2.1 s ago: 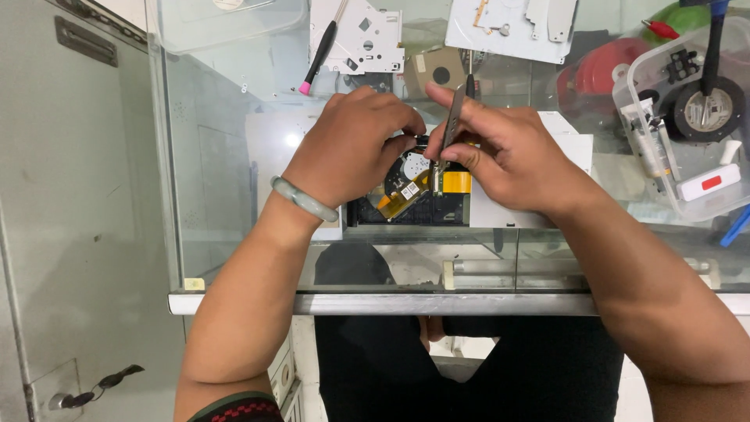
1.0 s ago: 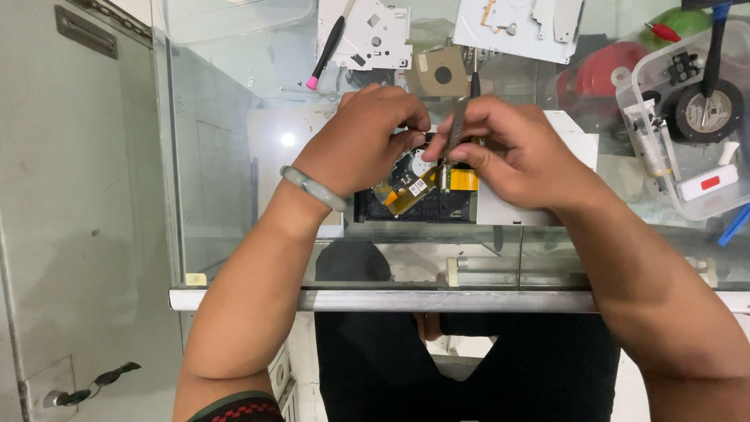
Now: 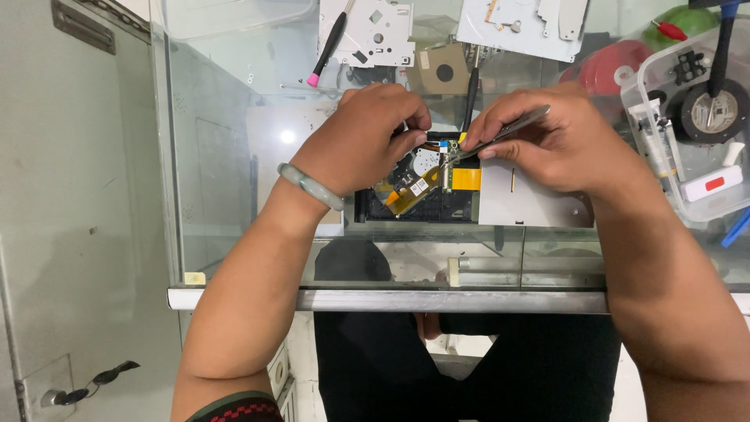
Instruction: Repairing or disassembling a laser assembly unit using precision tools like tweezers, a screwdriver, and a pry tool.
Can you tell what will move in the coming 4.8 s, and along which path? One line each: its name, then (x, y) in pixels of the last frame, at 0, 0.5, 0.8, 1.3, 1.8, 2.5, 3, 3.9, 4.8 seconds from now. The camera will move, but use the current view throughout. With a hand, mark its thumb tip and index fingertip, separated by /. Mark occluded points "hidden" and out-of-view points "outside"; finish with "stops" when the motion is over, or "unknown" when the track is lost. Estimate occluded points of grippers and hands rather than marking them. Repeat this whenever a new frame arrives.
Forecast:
metal tweezers: (498, 136) (501, 142) (500, 146) (449, 162) (439, 139) (455, 259) (441, 239) (438, 243) (492, 110)
left hand: (420, 135)/(420, 136) (419, 135)/(419, 136) (419, 135)/(418, 136) (416, 133)/(417, 137) (411, 132)/(415, 134) (410, 154)/(416, 148) (412, 154)/(418, 146) (411, 154)/(417, 147) (420, 152)/(437, 137)
right hand: (477, 156)/(486, 140) (473, 156)/(475, 153) (473, 165)/(472, 157) (462, 165)/(437, 171) (455, 147)/(447, 163) (445, 251)/(448, 245) (442, 231)/(439, 216) (427, 231)/(432, 223) (515, 137)/(509, 111)

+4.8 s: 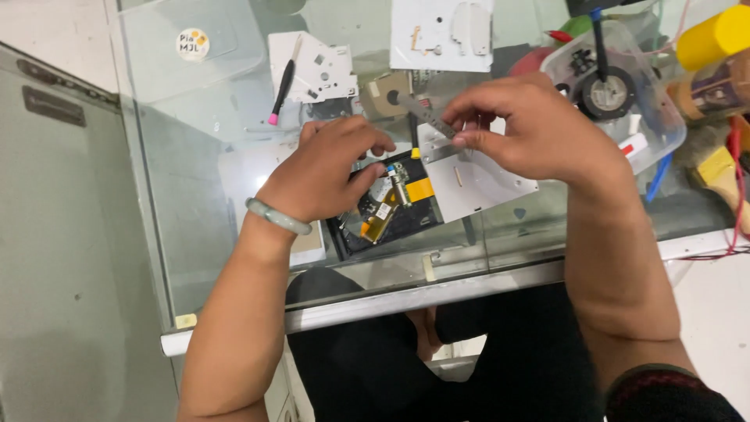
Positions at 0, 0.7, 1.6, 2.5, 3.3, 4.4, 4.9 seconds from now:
metal tweezers: (436, 123) (437, 143) stops
blue plastic pry tool: (659, 177) (659, 177) (668, 209) (579, 169) (409, 173) (371, 180) (373, 192)
optical drive with laser assembly: (393, 199) (402, 200) (397, 202) (412, 201) (389, 203) (383, 208) (390, 204)
left hand: (379, 168)/(392, 153) (383, 170)/(389, 164) (375, 163)/(384, 159) (390, 172)/(401, 159) (381, 184)/(385, 161) (367, 181)/(371, 169) (386, 194)/(376, 183)
right hand: (455, 142)/(445, 121) (737, 111)/(747, 98) (661, 231)/(650, 229) (550, 202)/(551, 175) (402, 181)/(389, 186) (389, 187)/(399, 192) (408, 173)/(392, 165)

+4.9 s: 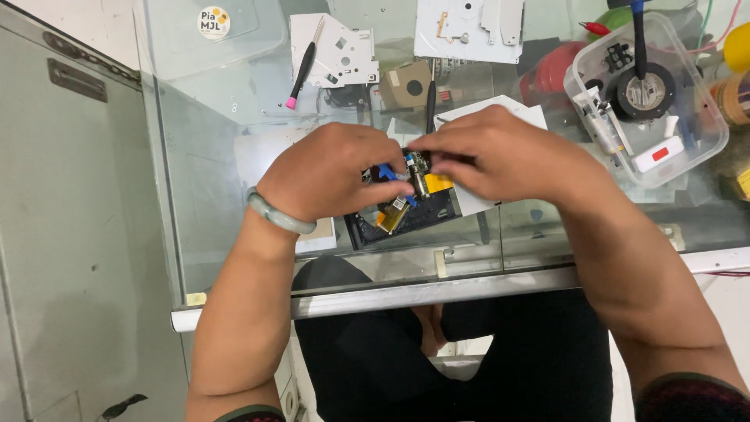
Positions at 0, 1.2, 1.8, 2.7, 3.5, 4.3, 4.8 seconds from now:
blue plastic pry tool: (396, 183) (396, 183) (411, 182) (388, 137) (446, 124) (446, 135) (427, 163)
optical drive with laser assembly: (412, 196) (416, 192) (426, 190) (425, 191) (413, 187) (405, 174) (402, 178)
left hand: (408, 186)/(398, 174) (411, 192)/(394, 183) (402, 182)/(389, 181) (364, 151)/(365, 136) (363, 192)/(364, 145) (411, 197)/(376, 185) (393, 200)/(369, 188)
right hand: (431, 165)/(415, 157) (460, 183)/(452, 178) (451, 189)/(443, 185) (438, 169)/(433, 134) (453, 172)/(469, 139) (459, 144)/(453, 128) (439, 170)/(434, 158)

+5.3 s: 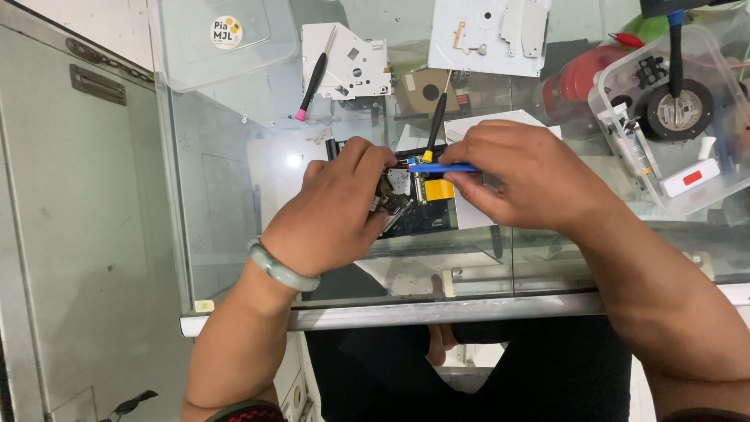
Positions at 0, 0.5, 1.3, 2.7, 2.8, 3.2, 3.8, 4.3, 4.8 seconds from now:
blue plastic pry tool: (445, 168) (497, 89) (456, 152) (440, 155) (439, 153) (444, 151) (396, 133) (367, 129) (354, 120)
long orange ribbon cable: (386, 195) (390, 218) (390, 218) (390, 218) (390, 218) (390, 218) (390, 218) (386, 220) (383, 223)
left hand: (378, 215)/(392, 170) (369, 196)/(388, 162) (386, 210)/(400, 166) (399, 192)/(396, 170) (399, 193)/(396, 169) (384, 160)/(395, 142) (402, 161)/(399, 91) (385, 143)/(355, 88) (375, 131)/(338, 77)
right hand: (449, 175)/(443, 164) (509, 101)/(515, 72) (446, 149)/(454, 152) (424, 159)/(428, 159) (426, 153)/(430, 156) (438, 153)/(433, 151) (440, 149)/(438, 138) (417, 217)/(399, 198) (405, 216)/(399, 210)

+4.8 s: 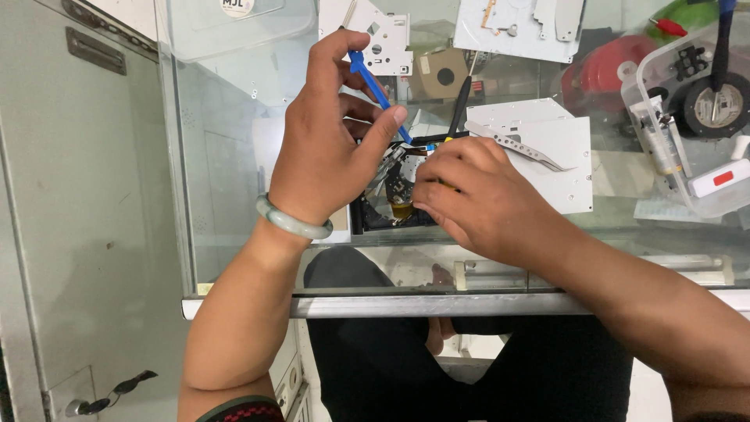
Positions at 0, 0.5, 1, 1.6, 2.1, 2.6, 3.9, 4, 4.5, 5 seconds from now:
blue plastic pry tool: (380, 96) (389, 113) (395, 147) (400, 153) (409, 162) (418, 163) (406, 157) stops
long orange ribbon cable: (403, 209) (361, 237) (364, 235) (368, 239) (363, 243) (371, 231) stops
left hand: (401, 110)/(365, 47) (408, 128)/(377, 71) (416, 158)/(395, 146) (422, 164)/(394, 151) (421, 167)/(401, 160) (424, 166)/(401, 168) (426, 165)/(406, 155) (425, 166)/(405, 157) (425, 165)/(399, 156) (418, 159)/(402, 154)
right hand: (424, 202)/(419, 197) (397, 259)/(353, 257) (406, 262)/(376, 260) (408, 261)/(379, 260) (411, 262)/(378, 260) (457, 211)/(444, 177) (460, 205)/(439, 178) (460, 207)/(437, 179) (462, 207)/(439, 179) (459, 203)/(443, 186)

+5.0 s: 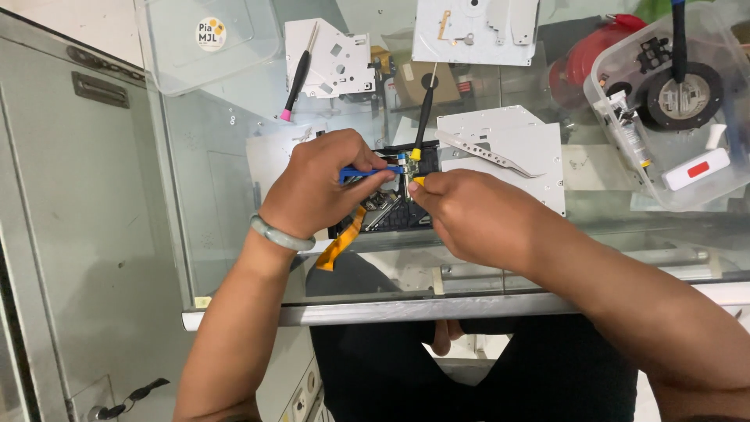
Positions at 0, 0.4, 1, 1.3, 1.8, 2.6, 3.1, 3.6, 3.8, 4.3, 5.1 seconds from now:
blue plastic pry tool: (369, 172) (369, 167) (364, 166) (371, 164) (362, 162) (388, 171) (429, 150) (425, 156) (434, 145) (444, 93) (391, 114)
left hand: (384, 175)/(366, 172) (385, 176)/(367, 166) (383, 173)/(368, 164) (386, 169)/(376, 160) (381, 174)/(363, 162) (400, 177)/(374, 166) (389, 203)/(382, 167) (387, 201)/(381, 169) (377, 192)/(368, 170) (380, 192)/(378, 170) (339, 160)/(372, 150)
right hand: (433, 212)/(418, 196) (432, 214)/(419, 200) (431, 217)/(418, 202) (430, 217)/(419, 202) (430, 219)/(415, 202) (405, 180)/(403, 143) (433, 150)/(433, 146) (420, 153)/(424, 155) (431, 143)/(435, 140) (446, 108)/(443, 100) (410, 176)/(391, 138)

